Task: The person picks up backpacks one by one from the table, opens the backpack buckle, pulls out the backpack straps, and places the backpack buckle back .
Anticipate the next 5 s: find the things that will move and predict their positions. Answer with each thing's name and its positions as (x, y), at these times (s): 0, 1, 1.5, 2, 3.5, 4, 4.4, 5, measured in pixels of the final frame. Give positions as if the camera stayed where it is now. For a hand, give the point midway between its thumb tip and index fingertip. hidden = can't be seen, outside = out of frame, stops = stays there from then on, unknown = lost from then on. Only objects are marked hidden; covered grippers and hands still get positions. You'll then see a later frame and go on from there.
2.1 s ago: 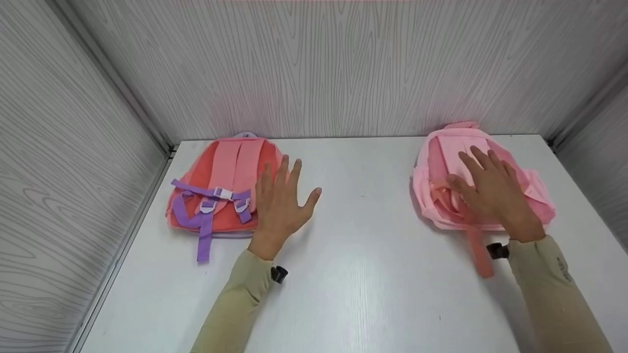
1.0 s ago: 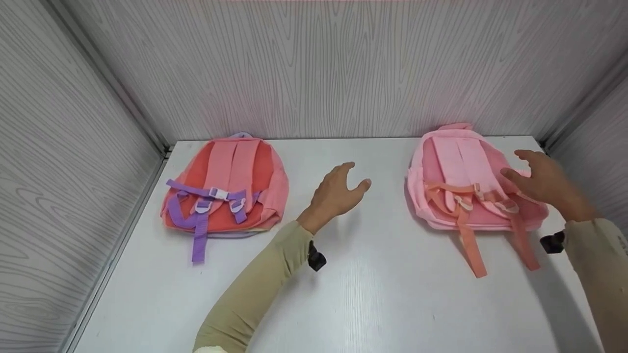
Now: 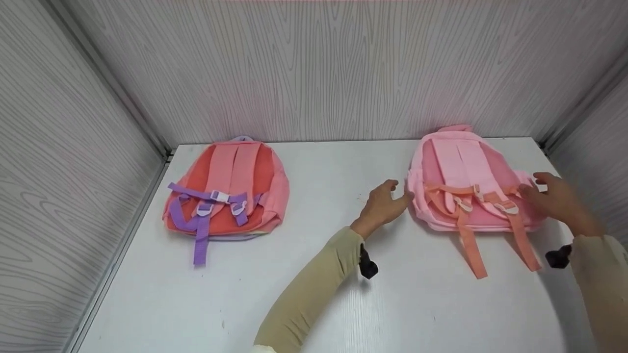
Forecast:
light pink backpack with orange straps: (469, 182) (465, 183) (457, 185) (449, 186) (415, 194) (403, 200) (391, 204) (376, 206)
left hand: (400, 182) (413, 193) (406, 196) (396, 197) (361, 207) (348, 214) (334, 219) (318, 219)
right hand: (523, 177) (519, 190) (512, 191) (504, 192) (469, 195) (457, 202) (446, 209) (433, 214)

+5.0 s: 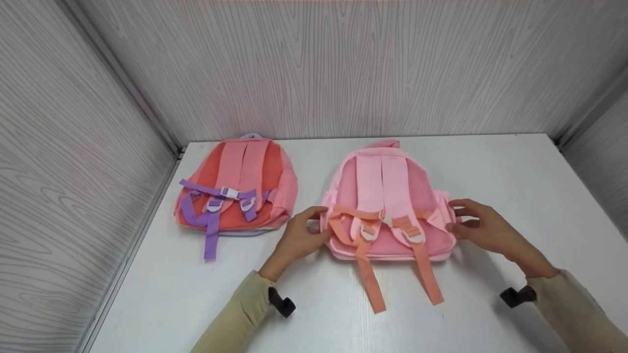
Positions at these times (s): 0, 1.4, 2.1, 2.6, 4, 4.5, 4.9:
light pink backpack with orange straps: (385, 203) (367, 208) stops
left hand: (327, 215) (300, 215) (332, 207) (350, 206) (358, 214) stops
right hand: (442, 211) (431, 209) (401, 207) (377, 212) (363, 221) stops

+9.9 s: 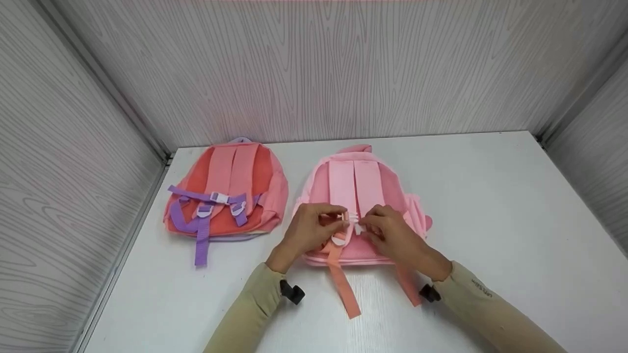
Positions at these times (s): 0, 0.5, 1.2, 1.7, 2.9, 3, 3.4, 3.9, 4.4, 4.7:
right hand: (355, 227) (355, 226) (352, 217) (347, 216) (348, 212) stops

